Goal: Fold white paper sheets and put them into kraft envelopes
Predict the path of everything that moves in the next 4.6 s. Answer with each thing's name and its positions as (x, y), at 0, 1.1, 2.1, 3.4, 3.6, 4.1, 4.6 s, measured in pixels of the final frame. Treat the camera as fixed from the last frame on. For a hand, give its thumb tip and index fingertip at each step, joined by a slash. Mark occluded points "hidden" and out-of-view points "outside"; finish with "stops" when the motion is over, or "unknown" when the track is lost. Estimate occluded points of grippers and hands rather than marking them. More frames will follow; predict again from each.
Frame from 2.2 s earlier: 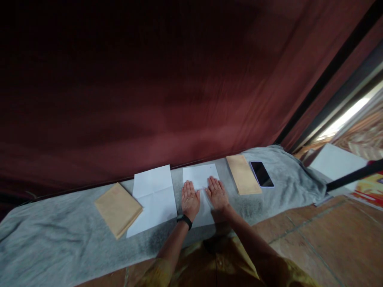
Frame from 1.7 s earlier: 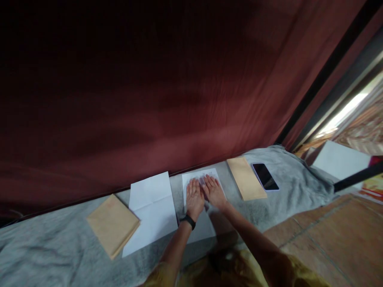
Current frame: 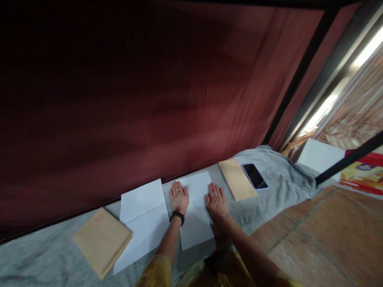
left hand: (185, 188)/(178, 183) (195, 216)/(192, 203) (212, 240)/(210, 221) (190, 201)/(183, 193) (195, 194)/(193, 184) (188, 187)/(181, 181) (192, 199)/(188, 189)
right hand: (208, 196)/(210, 186) (201, 219)/(201, 207) (207, 226)/(205, 212) (208, 195)/(210, 186) (200, 190)/(199, 181) (200, 183)/(203, 174) (201, 183)/(205, 174)

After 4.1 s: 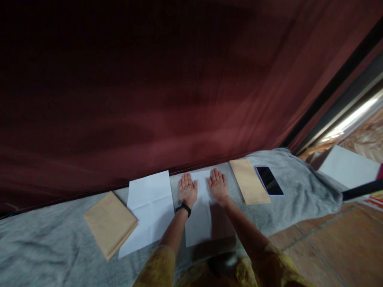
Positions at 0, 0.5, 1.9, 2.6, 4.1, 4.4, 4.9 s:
left hand: (195, 182)/(189, 175) (199, 195)/(195, 184) (209, 234)/(206, 216) (210, 244)/(202, 223) (214, 238)/(206, 217) (218, 215)/(210, 199) (204, 212)/(193, 200)
right hand: (208, 179)/(212, 171) (209, 180)/(213, 171) (223, 215)/(226, 201) (218, 228)/(219, 211) (210, 217)/(209, 202) (212, 218)/(208, 202) (214, 212)/(215, 199)

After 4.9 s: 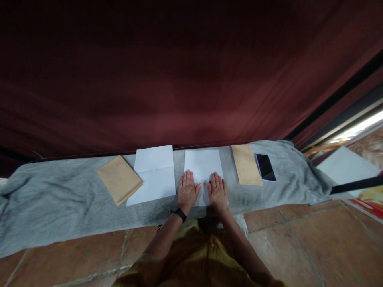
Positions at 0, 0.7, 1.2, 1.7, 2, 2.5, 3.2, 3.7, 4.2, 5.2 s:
left hand: (200, 184)/(192, 173) (198, 184)/(192, 173) (211, 170)/(207, 162) (201, 162)/(194, 154) (196, 162)/(190, 154) (195, 162)/(192, 154) (196, 162)/(191, 154) (196, 162)/(191, 155) (206, 182)/(204, 172) (207, 200)/(207, 188)
right hand: (209, 185)/(212, 176) (204, 172)/(205, 164) (209, 173)/(209, 162) (207, 171)/(210, 162) (207, 171)/(210, 162) (201, 161)/(202, 154) (213, 159)/(219, 153) (206, 178)/(209, 167) (208, 178)/(210, 168) (207, 193)/(205, 182)

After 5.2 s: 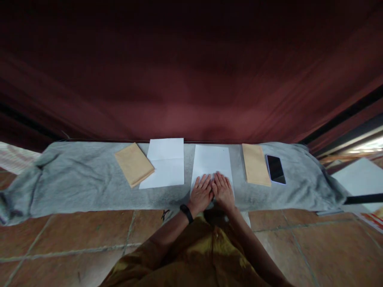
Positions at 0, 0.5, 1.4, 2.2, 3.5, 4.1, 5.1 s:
left hand: (214, 193)/(215, 181) (215, 195)/(215, 182) (210, 194)/(206, 180) (213, 191)/(216, 179) (210, 164)/(211, 156) (207, 157)/(205, 148) (202, 154)/(199, 147)
right hand: (214, 186)/(212, 176) (222, 189)/(224, 178) (231, 195)/(233, 184) (213, 186)/(212, 175) (216, 163)/(217, 157) (213, 156)/(213, 150) (227, 174)/(233, 166)

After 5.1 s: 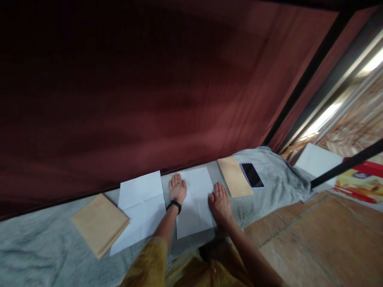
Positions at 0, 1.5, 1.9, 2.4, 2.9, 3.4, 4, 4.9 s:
white paper sheet: (194, 200) (201, 197) (207, 208) (195, 181) (199, 203) (199, 207) stops
left hand: (182, 182)/(179, 175) (183, 201)/(182, 204) (186, 202)/(182, 206) (172, 193)/(171, 198) (186, 221)/(180, 226) (180, 230)/(177, 221) (201, 223)/(200, 207) (197, 232)/(191, 215)
right hand: (212, 196)/(216, 185) (215, 188)/(217, 193) (221, 190)/(222, 193) (221, 186)/(218, 183) (221, 207)/(220, 210) (223, 210)/(221, 205) (198, 223)/(196, 209) (218, 217)/(219, 203)

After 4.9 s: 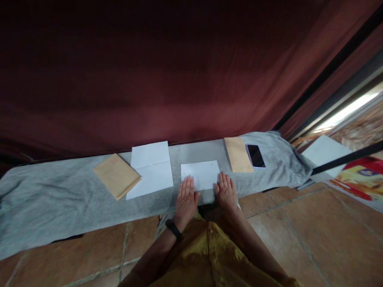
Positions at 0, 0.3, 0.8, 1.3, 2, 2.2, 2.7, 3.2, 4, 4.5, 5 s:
left hand: (197, 194)/(194, 180) (207, 201)/(205, 186) (201, 202)/(200, 187) (195, 204)/(188, 188) (206, 190)/(199, 177) (200, 188)/(196, 176) (197, 188)/(197, 177) (198, 188)/(192, 176) (208, 183)/(201, 171) (196, 177)/(189, 167) (194, 178)/(190, 168)
right hand: (216, 186)/(219, 175) (216, 185)/(219, 175) (202, 196)/(203, 182) (211, 193)/(215, 180) (212, 193)/(215, 181) (212, 191)/(214, 179) (200, 186)/(200, 175) (208, 182)/(212, 171) (212, 182)/(216, 171) (212, 182)/(217, 171) (196, 176)/(198, 167)

